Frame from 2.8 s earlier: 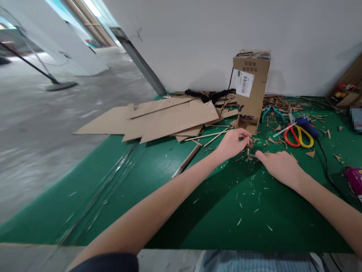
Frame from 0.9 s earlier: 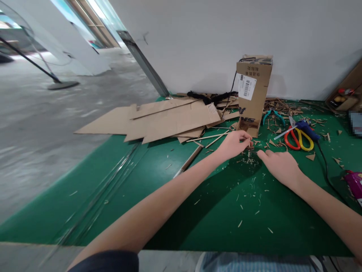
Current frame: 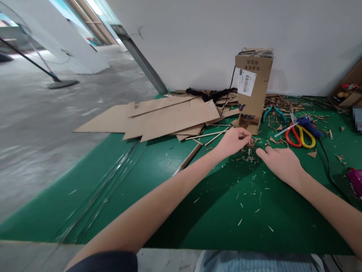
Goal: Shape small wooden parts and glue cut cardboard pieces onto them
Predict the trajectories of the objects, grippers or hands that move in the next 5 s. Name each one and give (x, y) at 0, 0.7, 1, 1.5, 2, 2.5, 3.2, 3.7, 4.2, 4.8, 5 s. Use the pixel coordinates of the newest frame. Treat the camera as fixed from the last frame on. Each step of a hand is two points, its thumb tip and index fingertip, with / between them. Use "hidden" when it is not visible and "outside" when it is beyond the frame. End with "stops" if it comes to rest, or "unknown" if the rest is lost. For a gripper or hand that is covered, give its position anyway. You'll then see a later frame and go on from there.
right hand: (272, 156)/(262, 154) (272, 156)/(262, 154) (272, 159)/(263, 156) (271, 162)/(262, 159) (263, 154)/(266, 155) (262, 155)/(265, 156) (263, 155)/(266, 156) (267, 158)/(266, 159) (265, 155)/(267, 157) stops

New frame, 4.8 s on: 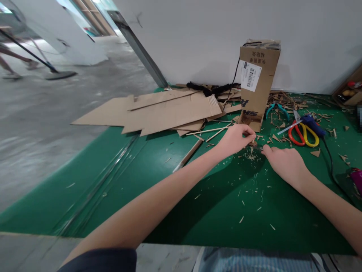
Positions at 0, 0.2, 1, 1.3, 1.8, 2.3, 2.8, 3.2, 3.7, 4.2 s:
wooden stick with cardboard disc: (253, 144) (253, 144) (253, 145) (252, 144) (246, 132) (251, 139) (253, 142) (253, 143) (252, 142) (255, 144)
metal craft knife: (260, 150) (259, 150) (259, 153) (260, 155) (272, 142) (295, 136) (292, 138) (281, 143) (271, 142) (262, 147)
left hand: (255, 137)/(255, 140) (255, 137)/(255, 141) (255, 137)/(254, 140) (254, 136)/(254, 139) (248, 124)/(249, 128) (253, 131)/(254, 136) (255, 135)/(256, 139) (254, 136)/(255, 140) (254, 136)/(255, 139) (257, 137)/(258, 139)
right hand: (266, 154)/(270, 155) (267, 154)/(268, 155) (267, 155)/(267, 155) (266, 158)/(269, 158) (273, 145)/(274, 151) (301, 125)/(292, 142) (296, 129)/(288, 142) (273, 146)/(279, 143) (275, 147)/(273, 145) (267, 150)/(273, 152)

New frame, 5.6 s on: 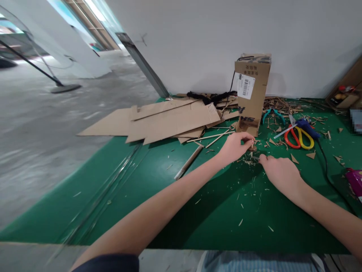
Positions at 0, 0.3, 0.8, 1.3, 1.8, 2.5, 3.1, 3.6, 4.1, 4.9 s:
right hand: (268, 163)/(266, 163) (266, 163)/(267, 164) (262, 153)/(266, 155) (262, 157)/(267, 160) (266, 160)/(265, 159) (264, 154)/(267, 156) (263, 157)/(268, 158) (267, 159)/(266, 158) (265, 153)/(267, 155) (266, 157)/(267, 158)

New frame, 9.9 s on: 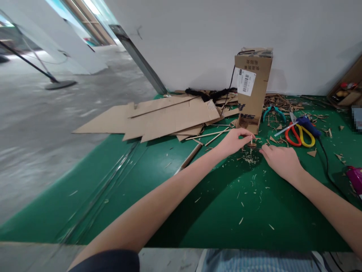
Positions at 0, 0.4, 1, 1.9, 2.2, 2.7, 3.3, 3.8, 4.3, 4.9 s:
wooden stick with cardboard disc: (252, 144) (252, 145) (250, 145) (246, 137) (248, 137) (249, 140) (250, 136) (255, 136) (256, 135) (256, 139)
metal craft knife: (257, 150) (257, 150) (256, 151) (257, 153) (260, 153) (264, 146) (262, 142) (272, 131) stops
left hand: (253, 137)/(255, 140) (253, 137)/(254, 140) (254, 138)/(252, 141) (243, 134)/(245, 136) (243, 132)/(244, 135) (246, 135)/(249, 137) (244, 132)/(244, 132) (247, 138)/(247, 138) stops
right hand: (262, 151)/(267, 153) (262, 152)/(268, 155) (261, 152)/(268, 155) (262, 153)/(266, 158) (263, 153)/(266, 157) (265, 146)/(267, 151) (259, 144)/(260, 144) (263, 136)/(266, 134) (265, 133)/(269, 132) (265, 133)/(264, 134)

